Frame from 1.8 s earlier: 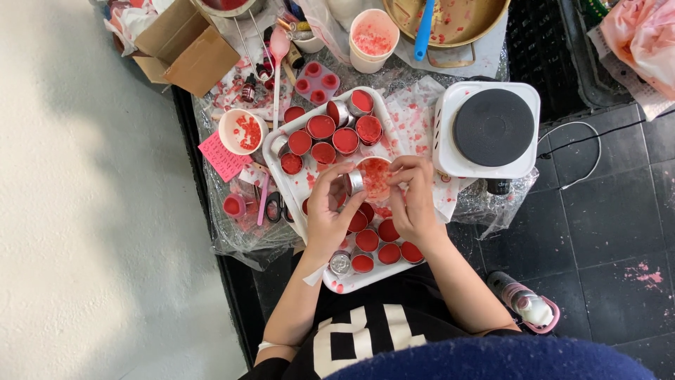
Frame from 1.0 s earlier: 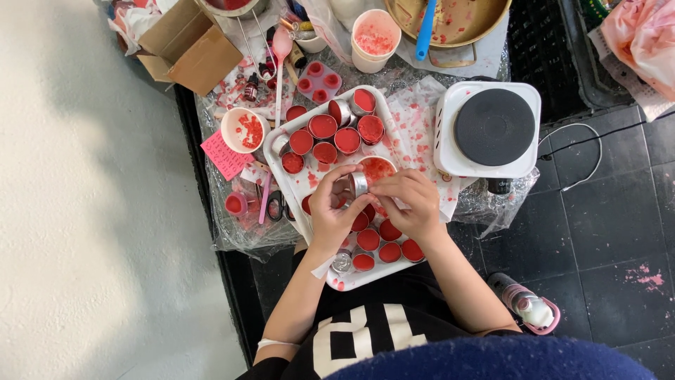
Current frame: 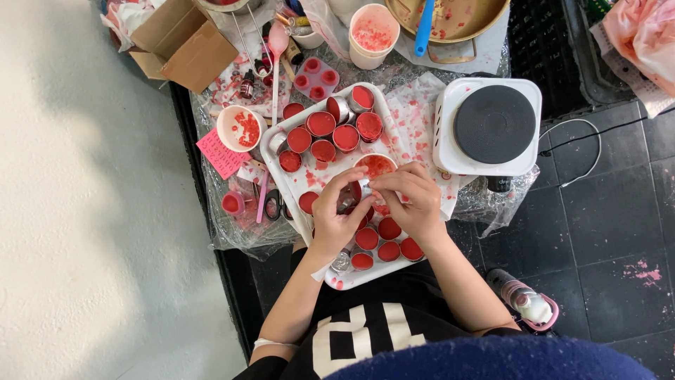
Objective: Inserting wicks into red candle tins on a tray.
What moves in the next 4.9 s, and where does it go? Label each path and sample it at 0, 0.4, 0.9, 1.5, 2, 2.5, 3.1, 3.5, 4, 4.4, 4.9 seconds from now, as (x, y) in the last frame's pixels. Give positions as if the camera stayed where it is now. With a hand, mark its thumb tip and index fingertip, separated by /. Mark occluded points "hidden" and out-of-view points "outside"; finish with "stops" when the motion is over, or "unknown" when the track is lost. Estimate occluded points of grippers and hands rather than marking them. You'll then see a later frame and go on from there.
silver tin of red wax: (358, 191) (357, 186) (359, 188) (366, 192) (335, 226) (347, 243) stops
silver tin of red wax: (298, 139) (298, 139) (298, 139) (298, 139) (298, 139) (298, 139) (294, 159) (311, 181) (352, 180) (342, 173) (334, 172)
left hand: (372, 198)/(360, 173) (368, 194)/(355, 171) (369, 198)/(360, 179) (373, 207)/(352, 164) (349, 240)/(336, 212) (313, 179)/(298, 155) (312, 164)/(283, 141) (328, 187)/(306, 161) (365, 187)/(346, 161) (354, 185)/(344, 149) (345, 183)/(338, 154)
right hand: (376, 186)/(375, 182) (376, 189)/(375, 184) (379, 190)/(377, 185) (382, 181)/(381, 175) (377, 181)/(377, 173) (377, 180)/(372, 172) (361, 199)/(369, 171) (381, 184)/(375, 167) (388, 175)/(369, 151) (377, 179)/(367, 167) (377, 179)/(372, 169)

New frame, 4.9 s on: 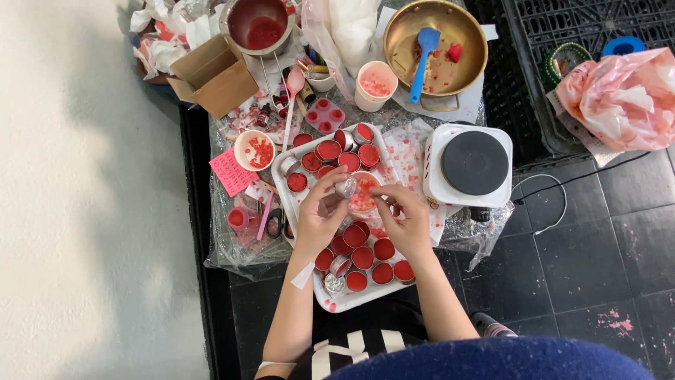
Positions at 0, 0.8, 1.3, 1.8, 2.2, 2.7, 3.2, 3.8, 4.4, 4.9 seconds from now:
silver tin of red wax: (346, 187) (359, 196) (346, 188) (348, 192) (347, 196) (350, 201) (349, 199) (351, 200) (351, 195) (347, 193)
left hand: (348, 204)/(344, 177) (361, 212)/(357, 184) (347, 201)/(344, 174) (353, 209)/(341, 186) (361, 207)/(349, 183) (364, 208)/(349, 192) (363, 206)/(347, 192) (363, 209)/(349, 193) (362, 207)/(351, 178) (356, 205)/(348, 176)
right hand: (377, 201)/(373, 191) (382, 195)/(378, 184) (376, 202)/(372, 191) (372, 203)/(373, 181) (373, 203)/(369, 194) (374, 200)/(368, 193) (371, 202)/(366, 193) (373, 201)/(369, 193) (382, 202)/(367, 183) (375, 198)/(368, 178)

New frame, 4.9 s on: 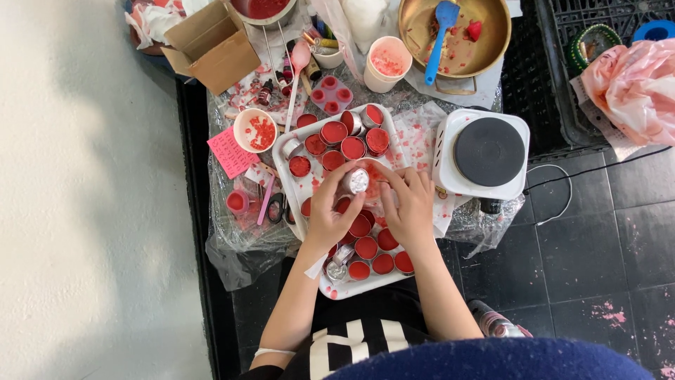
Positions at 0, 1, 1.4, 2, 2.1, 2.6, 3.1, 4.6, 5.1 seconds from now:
left hand: (362, 192)/(355, 162) (362, 194)/(361, 170) (359, 195)/(361, 176) (359, 194)/(357, 184) (359, 195)/(356, 186) (356, 194)/(351, 177) (348, 190)/(350, 166) (358, 196)/(353, 178) (358, 198)/(352, 182)
right hand: (382, 185)/(377, 164) (372, 195)/(372, 190) (371, 197)/(370, 191) (369, 196)/(368, 192) (370, 197)/(369, 192) (386, 186)/(386, 181) (371, 187)/(380, 182) (374, 192)/(372, 185) (372, 196)/(371, 189)

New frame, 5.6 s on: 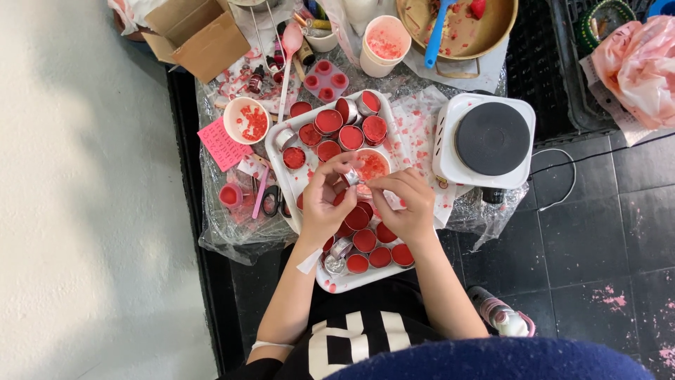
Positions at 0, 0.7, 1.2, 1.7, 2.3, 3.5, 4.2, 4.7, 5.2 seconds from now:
left hand: (355, 189)/(349, 170) (352, 193)/(348, 181) (355, 190)/(340, 172) (353, 192)/(340, 175) (364, 194)/(347, 176) (356, 192)/(341, 166) (355, 182)/(338, 153) (361, 186)/(350, 156) (358, 188)/(355, 159)
right hand: (374, 189)/(372, 183) (375, 191)/(374, 184) (370, 190)/(366, 185) (368, 192)/(365, 185) (371, 191)/(371, 186) (382, 181)/(369, 164) (370, 180)/(378, 179) (377, 183)/(376, 174) (372, 189)/(370, 181)

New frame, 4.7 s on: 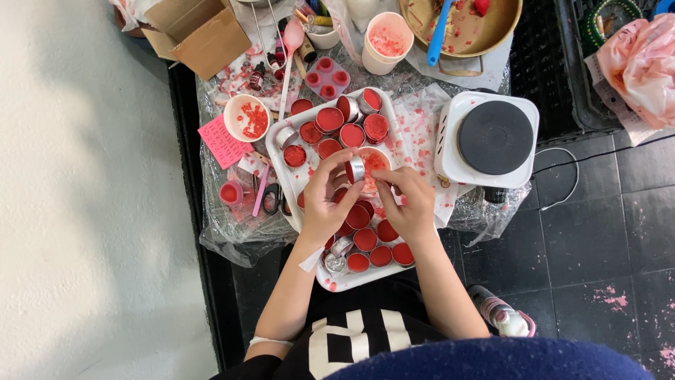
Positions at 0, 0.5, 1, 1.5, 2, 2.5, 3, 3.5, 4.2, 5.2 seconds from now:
left hand: (362, 184)/(351, 154) (359, 187)/(355, 158) (358, 190)/(354, 162) (360, 190)/(354, 162) (358, 190)/(355, 169) (358, 186)/(350, 160) (361, 189)/(355, 165) (360, 190)/(355, 169) (357, 183)/(351, 155) (356, 180)/(359, 157)
right hand: (377, 181)/(376, 172) (372, 188)/(370, 179) (372, 189)/(372, 182) (373, 189)/(372, 182) (372, 189)/(369, 182) (375, 188)/(373, 181) (371, 191)/(368, 182) (370, 189)/(367, 183) (391, 176)/(379, 158) (373, 177)/(369, 160)

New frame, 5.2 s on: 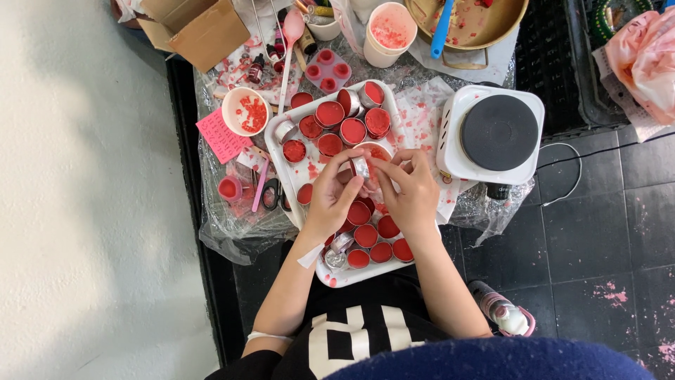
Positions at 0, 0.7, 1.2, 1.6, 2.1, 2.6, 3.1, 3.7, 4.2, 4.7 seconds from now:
silver tin of red wax: (359, 167) (357, 169) (357, 169) (359, 171) (374, 187) (356, 168) (356, 171) stops
left hand: (359, 177)/(362, 154) (364, 181)/(358, 153) (363, 182)/(360, 156) (367, 182)/(362, 158) (379, 197)/(382, 175) (366, 181)/(354, 149) (363, 185)/(354, 154) (365, 192)/(362, 163) stops
right hand: (376, 174)/(373, 157) (375, 172)/(381, 164) (387, 173)/(377, 157) (376, 178)/(379, 170) (384, 175)/(383, 167) (376, 180)/(376, 172) (381, 179)/(382, 174) (379, 179)/(380, 174) (380, 180)/(380, 176) (380, 173)/(382, 164)

